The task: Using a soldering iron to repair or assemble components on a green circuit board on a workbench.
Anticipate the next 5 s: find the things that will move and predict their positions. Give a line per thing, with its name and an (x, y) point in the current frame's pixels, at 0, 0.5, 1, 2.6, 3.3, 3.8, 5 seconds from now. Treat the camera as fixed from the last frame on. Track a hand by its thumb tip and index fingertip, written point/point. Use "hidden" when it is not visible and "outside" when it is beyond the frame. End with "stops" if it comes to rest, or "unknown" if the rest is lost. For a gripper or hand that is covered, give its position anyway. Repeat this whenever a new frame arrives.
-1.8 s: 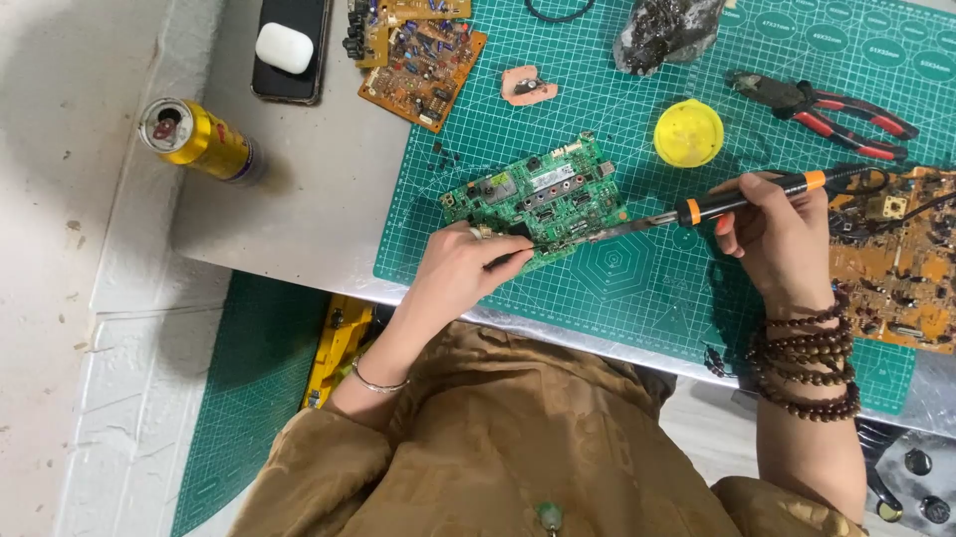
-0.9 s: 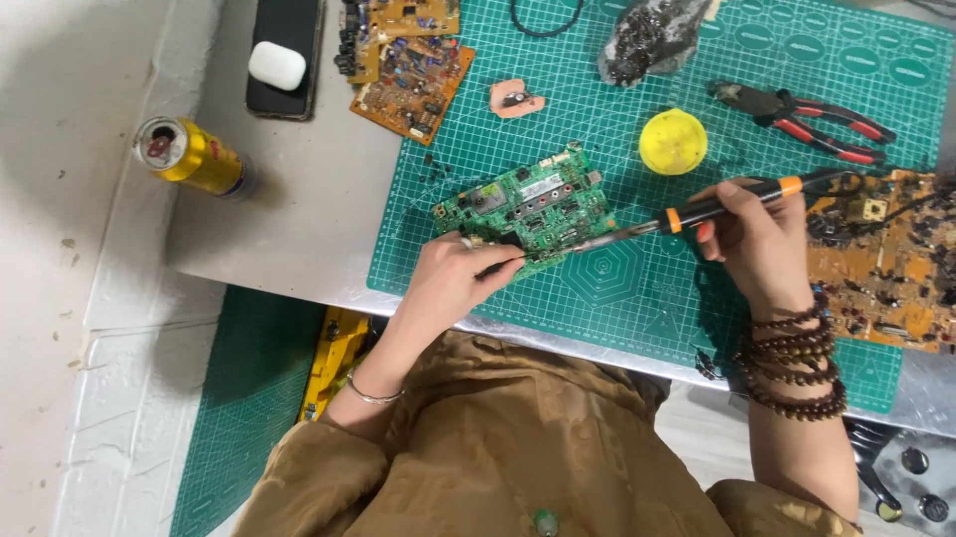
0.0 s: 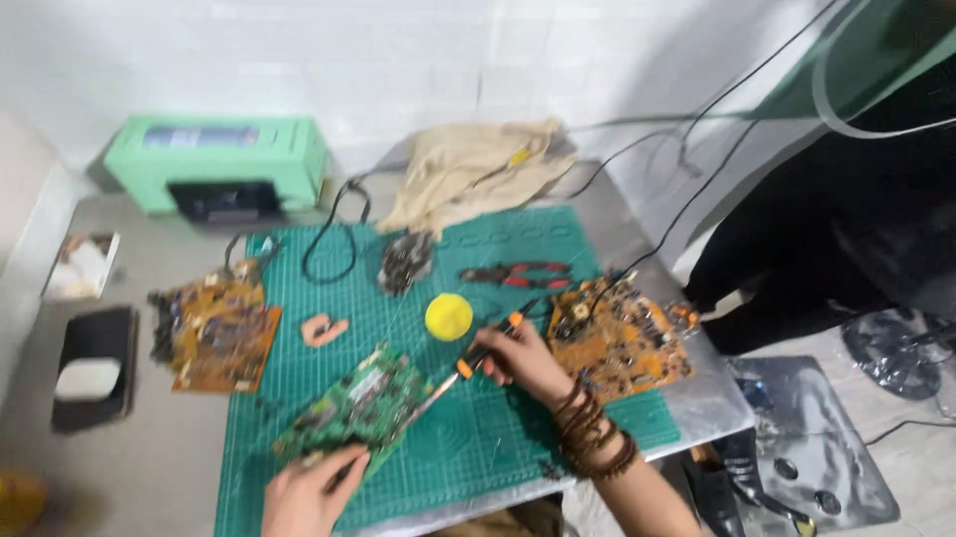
black and orange soldering iron: (468, 365) (472, 361) (474, 349) (503, 337) (418, 427) (492, 326) (469, 338)
thin black tweezers: (341, 476) hidden hidden (344, 441) stops
left hand: (360, 463)/(363, 454) (371, 433)/(371, 423) unknown
right hand: (478, 333)/(474, 350) (482, 327)/(477, 350) (483, 319)/(478, 340) (520, 297)/(508, 323) (425, 397)/(413, 399) (501, 288)/(494, 311) (478, 306)/(470, 324)

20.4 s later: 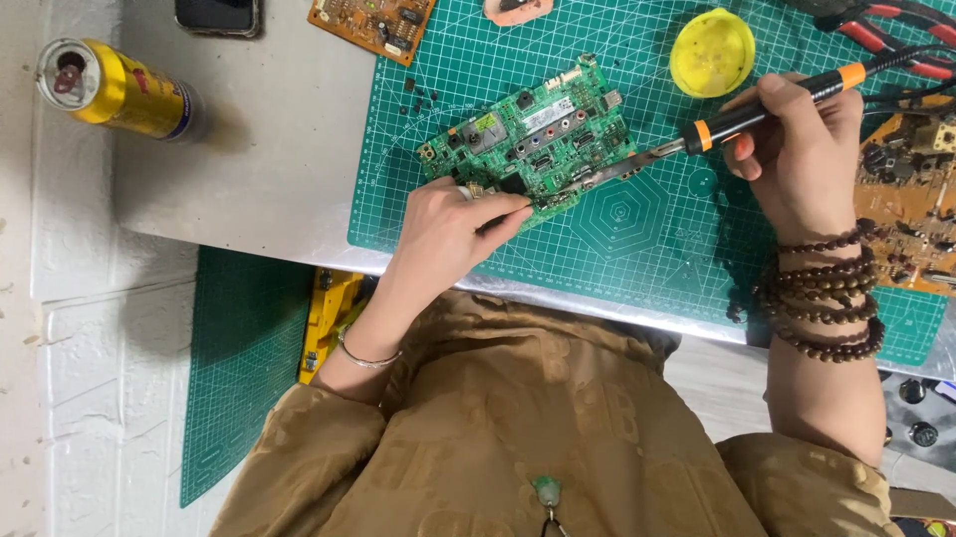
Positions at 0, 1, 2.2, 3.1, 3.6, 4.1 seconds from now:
black and orange soldering iron: (711, 133) (722, 127) (840, 221) (775, 126) (683, 169) (689, 145)
thin black tweezers: (497, 221) (498, 221) (510, 241) (483, 206) (487, 230) (492, 216)
left hand: (527, 211)/(528, 204) (528, 209)/(528, 205) (496, 250)/(492, 239) (498, 194)/(486, 208) (511, 222)/(498, 237) (517, 207)/(506, 223)
right hand: (763, 82)/(730, 116) (773, 73)/(740, 112) outside/(893, 205) (869, 65)/(825, 101) (727, 130)/(697, 149) (732, 100)/(702, 128)

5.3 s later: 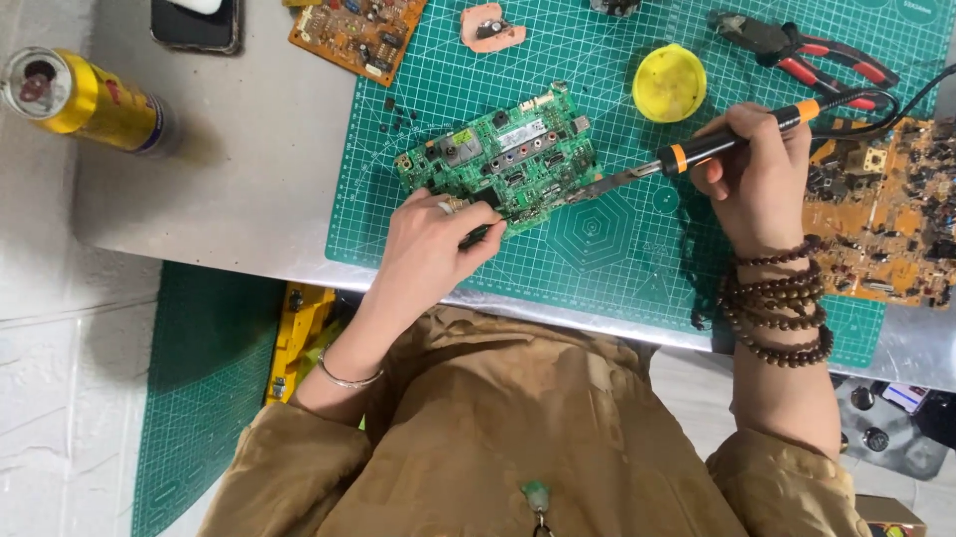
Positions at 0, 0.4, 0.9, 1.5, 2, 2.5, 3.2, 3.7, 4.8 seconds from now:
right hand: (730, 108)/(707, 145) (720, 112)/(696, 145) (717, 113)/(692, 147) (712, 115)/(683, 147) (718, 113)/(689, 150) (722, 112)/(695, 145) (725, 111)/(693, 145) (727, 109)/(698, 142) (736, 108)/(703, 139)

